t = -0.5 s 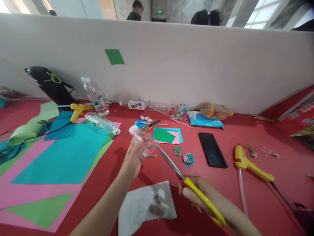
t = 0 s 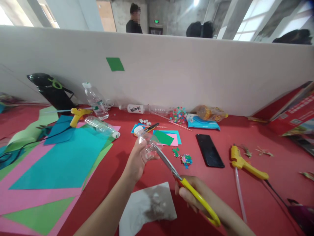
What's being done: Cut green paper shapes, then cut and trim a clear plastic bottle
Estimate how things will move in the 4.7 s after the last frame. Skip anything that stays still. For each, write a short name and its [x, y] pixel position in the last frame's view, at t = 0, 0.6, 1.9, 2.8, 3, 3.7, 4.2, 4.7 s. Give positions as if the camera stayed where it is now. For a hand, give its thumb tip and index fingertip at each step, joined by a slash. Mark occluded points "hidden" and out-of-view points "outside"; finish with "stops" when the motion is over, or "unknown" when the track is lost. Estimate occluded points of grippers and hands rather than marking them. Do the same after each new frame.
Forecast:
clear plastic bottle top with white cap: [147, 142] [146, 146] [160, 144] [155, 145] [155, 145] [137, 118] [142, 124] [144, 123]
yellow-handled scissors: [183, 182] [179, 182] [184, 140] [173, 147] [173, 149] [187, 167] [184, 165] [186, 168]
left hand: [148, 141]/[151, 138] [148, 143]/[149, 141] [163, 138]/[167, 140] [159, 143]/[159, 141] [159, 143]/[158, 141] [140, 119]/[140, 112] [147, 120]/[146, 120] [149, 121]/[148, 118]
right hand: [179, 190]/[185, 197] [172, 192]/[183, 197] [169, 141]/[174, 142] [158, 151]/[165, 150] [157, 152]/[163, 150] [180, 172]/[183, 178] [176, 168]/[183, 175] [180, 171]/[185, 182]

